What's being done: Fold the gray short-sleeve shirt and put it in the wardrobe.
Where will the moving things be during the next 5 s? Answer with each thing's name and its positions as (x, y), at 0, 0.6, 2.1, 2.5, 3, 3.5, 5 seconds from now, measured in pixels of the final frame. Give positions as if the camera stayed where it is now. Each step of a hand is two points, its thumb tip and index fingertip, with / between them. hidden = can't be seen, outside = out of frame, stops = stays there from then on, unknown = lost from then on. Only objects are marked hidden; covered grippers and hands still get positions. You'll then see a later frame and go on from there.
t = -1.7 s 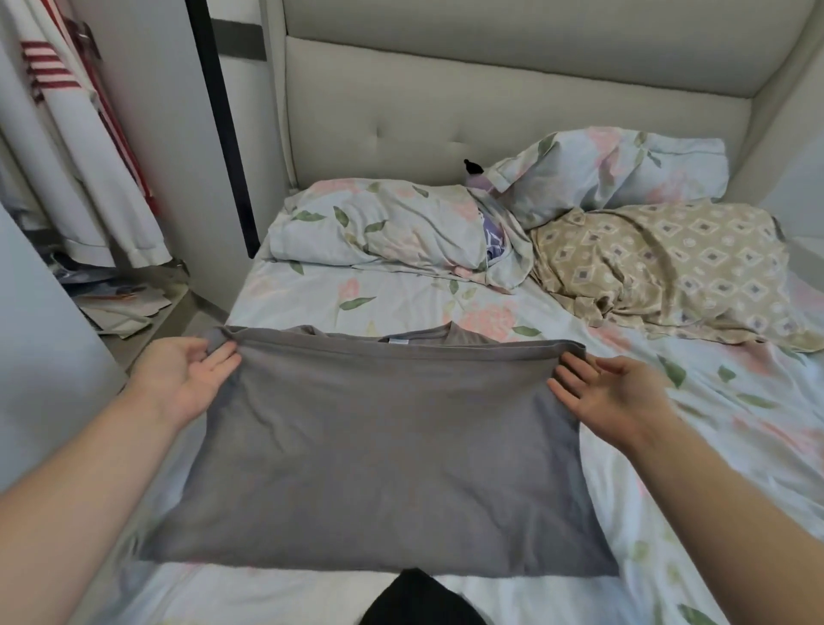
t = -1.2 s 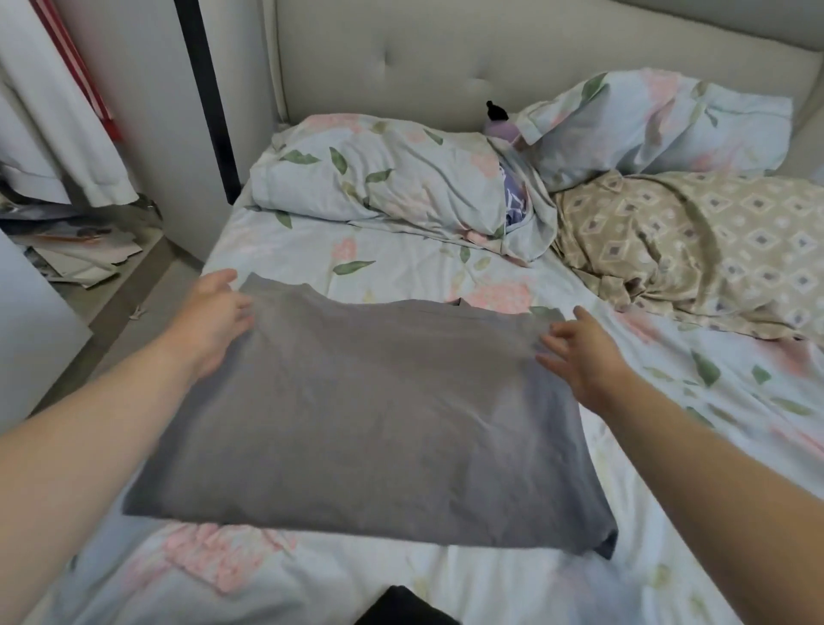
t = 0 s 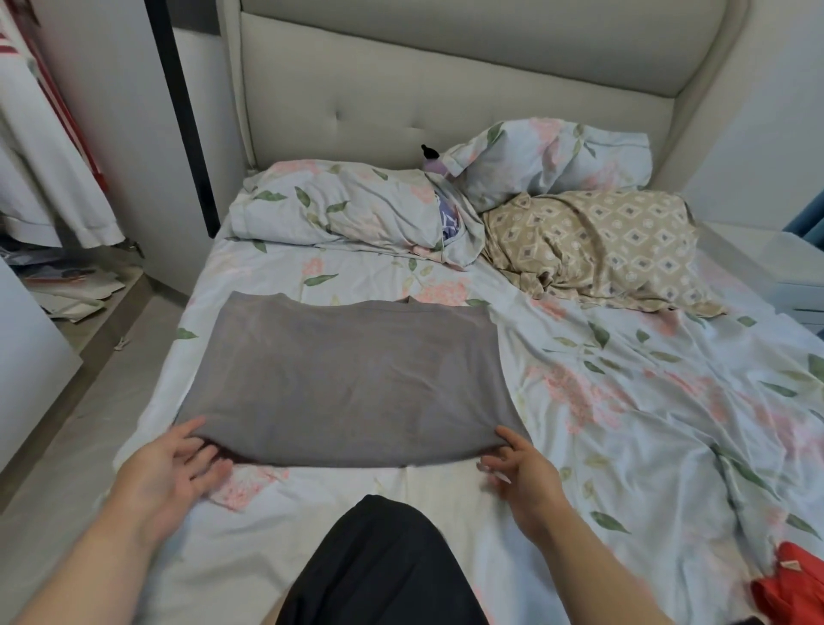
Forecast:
gray short-sleeve shirt: (354, 383) (335, 345) (340, 407) (328, 412) (330, 394) (316, 404) (256, 405)
left hand: (209, 441)/(207, 417) (10, 264)/(79, 207) (318, 408)/(298, 364) (317, 425)/(296, 381) (520, 374)/(473, 354) (466, 361)/(466, 359) (168, 472)/(167, 460)
right hand: (501, 474)/(494, 433) (587, 305)/(568, 255) (433, 408)/(438, 372) (479, 431)/(513, 431) (495, 436)/(510, 460) (499, 434)/(515, 458) (322, 483)/(328, 480)

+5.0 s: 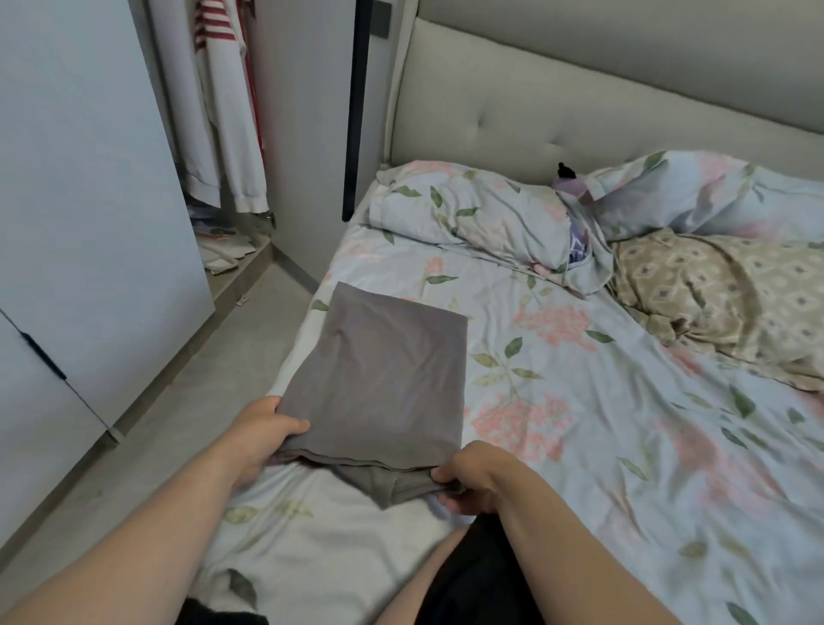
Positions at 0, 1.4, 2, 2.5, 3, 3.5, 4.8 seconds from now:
gray short-sleeve shirt: (384, 387) (386, 378) (391, 353) (361, 460) (358, 449) (358, 447) (369, 446)
left hand: (306, 428)/(305, 416) (308, 390)/(310, 371) (324, 372)/(323, 357) (287, 450)/(297, 445) (298, 398)/(310, 400) (302, 395)/(302, 405) (356, 420)/(342, 375)
right hand: (439, 480)/(445, 479) (454, 435)/(442, 404) (472, 400)/(481, 421) (439, 467)/(429, 467) (444, 414)/(442, 428) (455, 401)/(445, 423) (439, 405)/(455, 424)

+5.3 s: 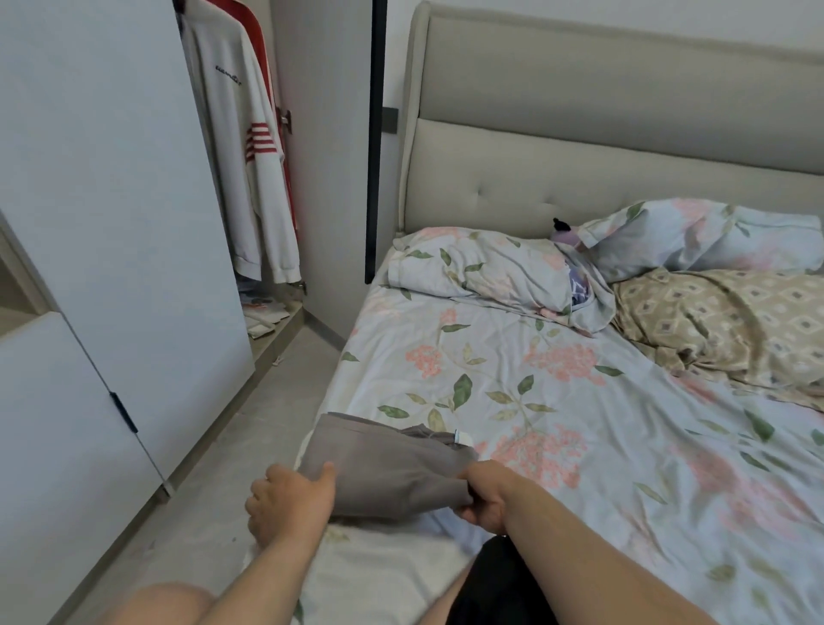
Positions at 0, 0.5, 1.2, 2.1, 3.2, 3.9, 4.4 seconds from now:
gray short-sleeve shirt: (386, 469) (392, 482) (386, 493) (360, 399) outside outside outside
left hand: (326, 466)/(283, 483) (322, 487)/(329, 475) (315, 437)/(335, 461) (328, 374)/(330, 393) outside outside outside
right hand: (461, 496)/(450, 486) (473, 495)/(456, 463) (463, 443)/(461, 463) (444, 413)/(432, 414) outside outside outside

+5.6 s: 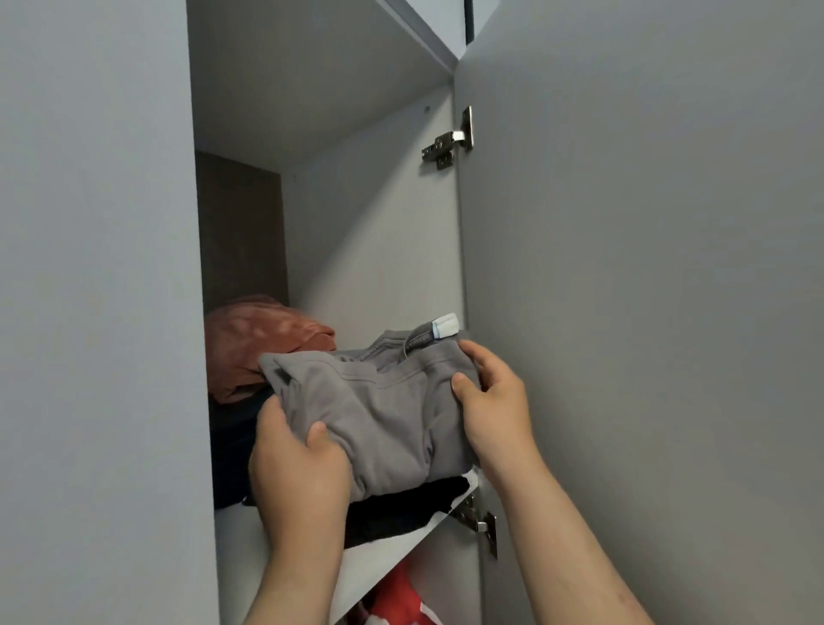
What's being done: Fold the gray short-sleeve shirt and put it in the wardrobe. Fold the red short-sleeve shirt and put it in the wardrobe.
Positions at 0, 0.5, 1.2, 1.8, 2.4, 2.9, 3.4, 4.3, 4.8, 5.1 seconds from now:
gray short-sleeve shirt: (380, 412) (340, 447) (338, 443) (334, 449) (336, 460) (336, 460) hidden hidden hidden hidden
left hand: (313, 425)/(293, 393) (289, 451)/(264, 447) (349, 435)/(330, 435) (346, 450)/(329, 448) (397, 546)/(376, 483) outside outside unknown
right hand: (456, 381)/(450, 342) (399, 406)/(383, 399) (379, 415)/(365, 413) (378, 420)/(372, 418) (454, 525)/(445, 483) outside outside unknown

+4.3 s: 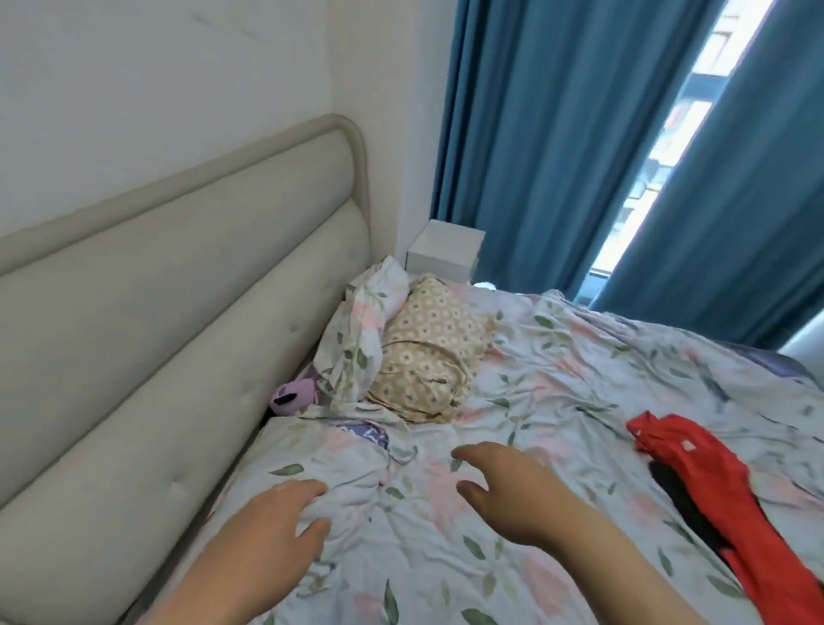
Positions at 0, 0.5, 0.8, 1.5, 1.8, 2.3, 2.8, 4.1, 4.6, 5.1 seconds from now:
red short-sleeve polo shirt: (727, 503) (727, 503) (727, 503) (727, 503) (727, 503) (727, 503) (727, 503) (790, 595) outside outside
left hand: (332, 505)/(333, 464) (561, 548)/(561, 510) (704, 604)/(695, 556) outside outside outside outside outside outside (669, 601)/(676, 620)
right hand: (456, 473)/(447, 441) outside/(745, 582) outside outside outside outside outside outside outside outside

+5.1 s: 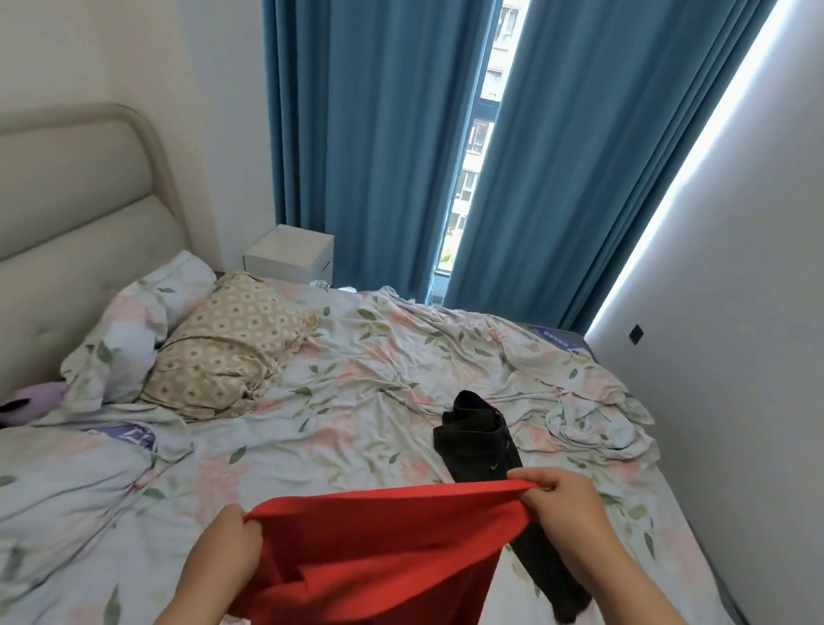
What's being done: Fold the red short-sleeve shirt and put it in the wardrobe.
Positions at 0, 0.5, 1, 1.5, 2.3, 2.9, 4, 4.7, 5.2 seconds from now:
red short-sleeve polo shirt: (380, 561) (367, 520) (264, 494) (101, 477) outside (119, 559) (279, 578) (311, 590) (279, 598)
left hand: (248, 519)/(247, 533) (178, 487)/(198, 485) outside outside outside outside outside outside (232, 619)/outside
right hand: (526, 503)/(506, 482) (503, 397)/(498, 389) (438, 307)/(436, 317) (253, 247)/(239, 262) (27, 232)/(27, 221) (224, 443)/(222, 438) (354, 488)/(353, 489) (337, 506)/(328, 504) (278, 567)/(253, 558)

